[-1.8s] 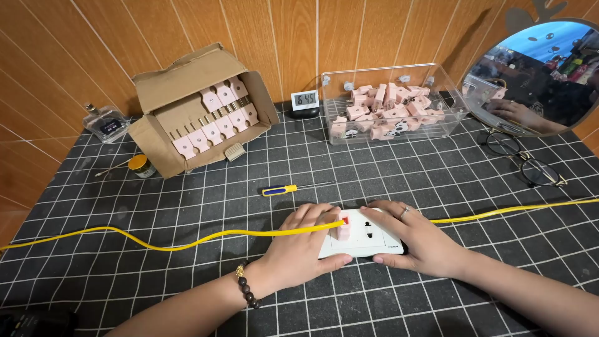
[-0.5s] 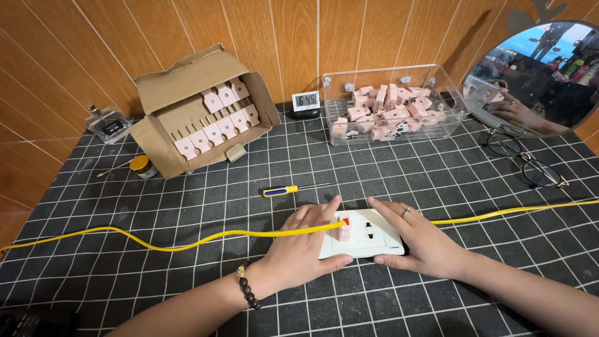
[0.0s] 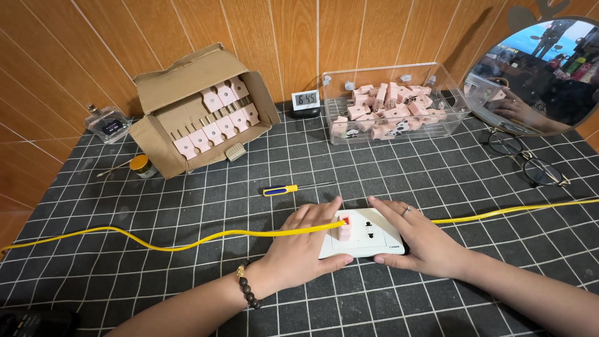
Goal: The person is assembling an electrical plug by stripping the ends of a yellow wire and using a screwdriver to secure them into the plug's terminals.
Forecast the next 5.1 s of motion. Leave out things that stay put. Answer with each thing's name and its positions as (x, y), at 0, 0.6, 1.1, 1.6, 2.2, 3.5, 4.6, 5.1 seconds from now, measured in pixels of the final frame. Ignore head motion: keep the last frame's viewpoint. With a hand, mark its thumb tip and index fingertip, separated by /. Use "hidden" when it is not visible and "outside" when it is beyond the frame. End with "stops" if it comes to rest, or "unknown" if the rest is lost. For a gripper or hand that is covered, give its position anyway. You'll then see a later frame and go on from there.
left hand: (349, 260)/(339, 199) (349, 259)/(342, 212) (349, 259)/(341, 213) (350, 259)/(341, 213) (349, 258)/(341, 204) (349, 259)/(341, 213) (349, 260)/(342, 213) (349, 260)/(339, 199)
right hand: (377, 262)/(371, 199) (376, 260)/(363, 212) (376, 260)/(363, 213) (377, 260)/(363, 213) (376, 260)/(364, 211) (377, 260)/(362, 212) (377, 260)/(363, 213) (377, 262)/(371, 201)

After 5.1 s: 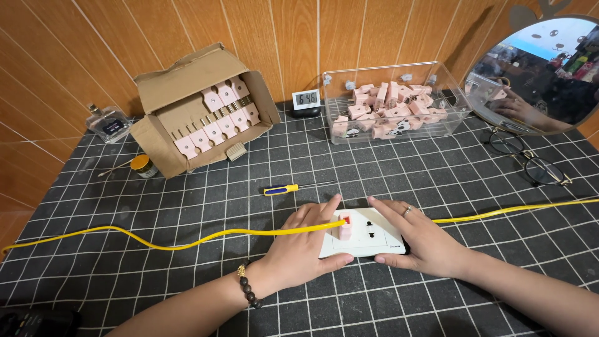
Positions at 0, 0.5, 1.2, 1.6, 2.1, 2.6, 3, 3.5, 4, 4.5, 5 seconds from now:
pink plug: (344, 227) (344, 227) (344, 227) (344, 227) (344, 227) (344, 227) (344, 227) (344, 227) (344, 227) (344, 229) (369, 215)
yellow wire: (173, 248) (173, 248) (173, 248) (173, 248) (173, 248) (173, 248) (173, 248) (173, 248) (173, 248) (171, 249) (191, 240)
left hand: (349, 259)/(339, 199) (350, 258)/(343, 213) (349, 259)/(340, 200) (349, 259)/(341, 214) (349, 259)/(342, 215) (349, 259)/(341, 214) (349, 258)/(342, 212) (349, 258)/(342, 214) (349, 258)/(342, 214) (349, 247)/(346, 208) (370, 225)/(372, 191)
right hand: (378, 262)/(372, 200) (377, 259)/(364, 213) (378, 262)/(369, 202) (377, 259)/(364, 212) (378, 260)/(363, 212) (377, 260)/(364, 212) (377, 260)/(366, 205) (377, 259)/(365, 209) (377, 261)/(366, 209) (377, 263)/(365, 212) (373, 265)/(366, 215)

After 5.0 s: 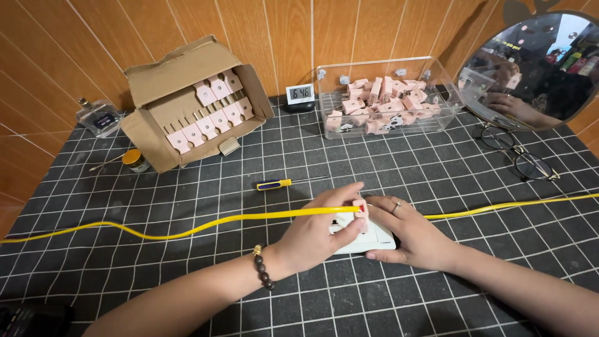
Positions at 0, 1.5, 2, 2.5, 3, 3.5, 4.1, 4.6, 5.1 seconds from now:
pink plug: (360, 210) (366, 221) stops
left hand: (360, 219)/(363, 185) (339, 250)/(335, 195) (339, 250)/(339, 200) (339, 249)/(337, 206) (339, 249)/(334, 193) (339, 249)/(338, 196) (339, 249)/(338, 208) stops
right hand: (365, 258)/(358, 209) (369, 259)/(367, 193) (369, 257)/(360, 201) (369, 258)/(361, 200) (369, 259)/(364, 195) (370, 258)/(364, 198) (369, 256)/(357, 208) (369, 257)/(359, 206) (368, 259)/(368, 192)

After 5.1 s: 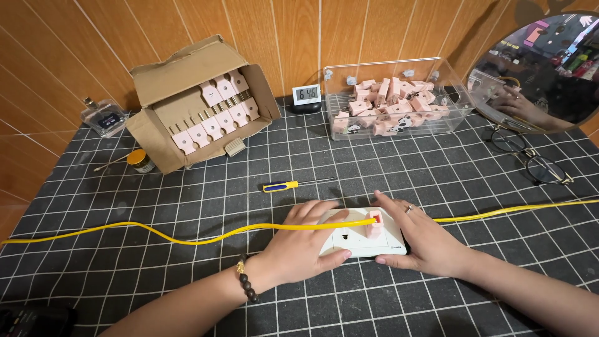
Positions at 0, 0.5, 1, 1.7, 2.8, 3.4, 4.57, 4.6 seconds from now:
white power socket: (361, 234) (368, 245) (520, 210) stops
pink plug: (374, 224) (351, 271) (334, 197) (369, 225) (371, 201) (365, 204) (376, 196) (376, 194)
yellow wire: (191, 243) (165, 273) (170, 219) (186, 252) (202, 229) stops
yellow and blue screwdriver: (291, 184) (291, 184) (291, 184) (291, 184) (318, 200) (330, 208) (314, 200) (316, 197)
left hand: (348, 254)/(344, 215) (349, 298)/(370, 283) (343, 239)/(345, 200) (360, 286)/(376, 234) (314, 207)/(327, 194) (323, 219)/(337, 207) (316, 200)/(322, 192) (320, 204)/(325, 187)
right hand: (377, 263)/(376, 195) (381, 282)/(386, 217) (518, 241)/(535, 201) (371, 201)/(356, 212) (381, 181)/(356, 177) (376, 196)/(350, 184) (374, 191)/(370, 174) (374, 190)/(370, 173)

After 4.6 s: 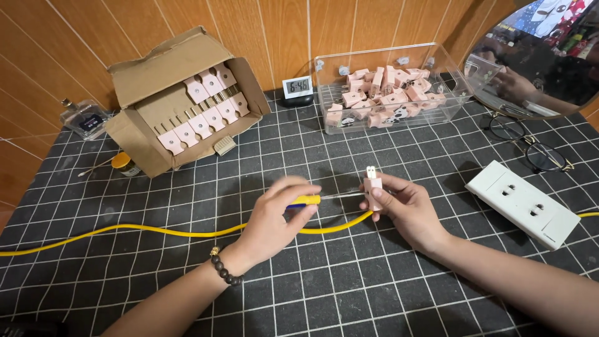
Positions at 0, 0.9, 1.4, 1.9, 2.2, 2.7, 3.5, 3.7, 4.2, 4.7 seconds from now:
yellow and blue screwdriver: (310, 199) (313, 201) (309, 200) (312, 201) (311, 199) (310, 202) (309, 202) (310, 199) (312, 202) (317, 210)
left hand: (314, 207)/(319, 189) (306, 196)/(314, 194) (313, 198)/(314, 184) (313, 203)/(319, 193) (310, 203)/(319, 184) (306, 197)/(312, 191) (312, 200)/(312, 188) (311, 200)/(319, 189) (309, 197)/(314, 197) (319, 212)/(325, 197)

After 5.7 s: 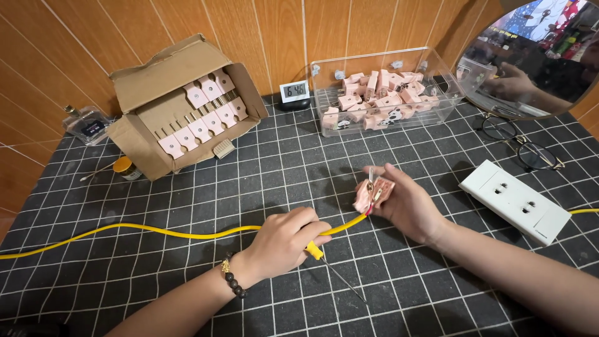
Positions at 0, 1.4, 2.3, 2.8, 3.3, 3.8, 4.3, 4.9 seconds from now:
pink plug: (373, 193) (392, 163) stops
yellow and blue screwdriver: (316, 253) (318, 250) (310, 207) (315, 208) (309, 205) (309, 208) (314, 228) (318, 232)
metal plug pin: hidden (368, 195) (369, 193) (370, 190) (368, 193) (368, 189) (370, 184) (382, 179)
left hand: (326, 239)/(325, 231) (326, 242)/(325, 229) (305, 210)/(316, 205) (313, 216)/(322, 204) (302, 201)/(315, 197) (315, 211)/(317, 196) (325, 238)/(321, 216) (314, 226)/(318, 217)
right hand: (389, 163)/(361, 169) (368, 186)/(356, 183) (371, 189)/(361, 185) (368, 183)/(364, 181) (365, 189)/(361, 185) (366, 185)/(361, 182) (372, 179)/(367, 175) (386, 172)/(379, 170)

